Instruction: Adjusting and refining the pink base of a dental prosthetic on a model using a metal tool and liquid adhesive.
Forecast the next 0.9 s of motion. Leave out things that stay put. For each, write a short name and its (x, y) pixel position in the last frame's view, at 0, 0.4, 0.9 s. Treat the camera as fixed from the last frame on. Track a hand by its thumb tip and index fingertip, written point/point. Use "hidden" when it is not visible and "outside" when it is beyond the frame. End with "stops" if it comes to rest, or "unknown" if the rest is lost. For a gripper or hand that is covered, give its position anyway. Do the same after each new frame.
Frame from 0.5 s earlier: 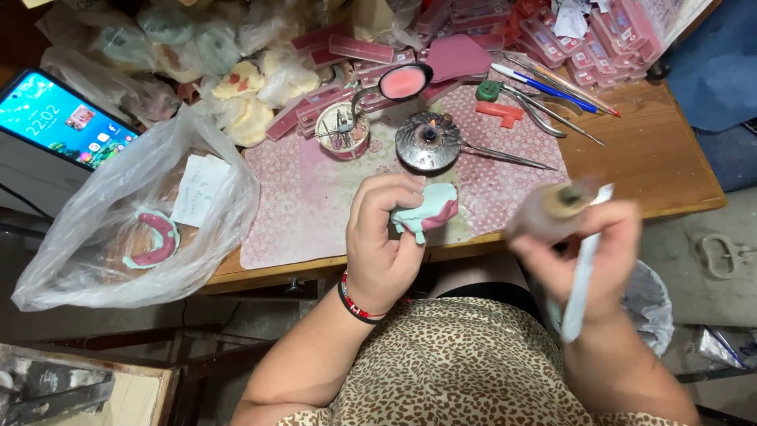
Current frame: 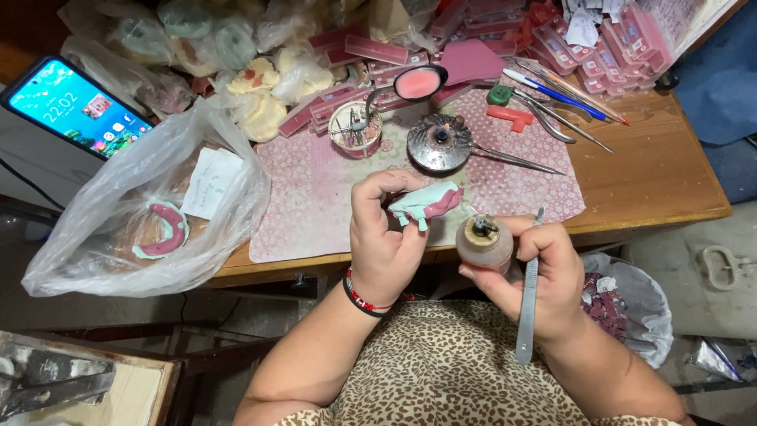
left hand: (414, 213)/(400, 184) (408, 215)/(398, 188) (423, 206)/(411, 197)
right hand: (466, 272)/(526, 257) (466, 268)/(526, 261) (475, 256)/(530, 259)

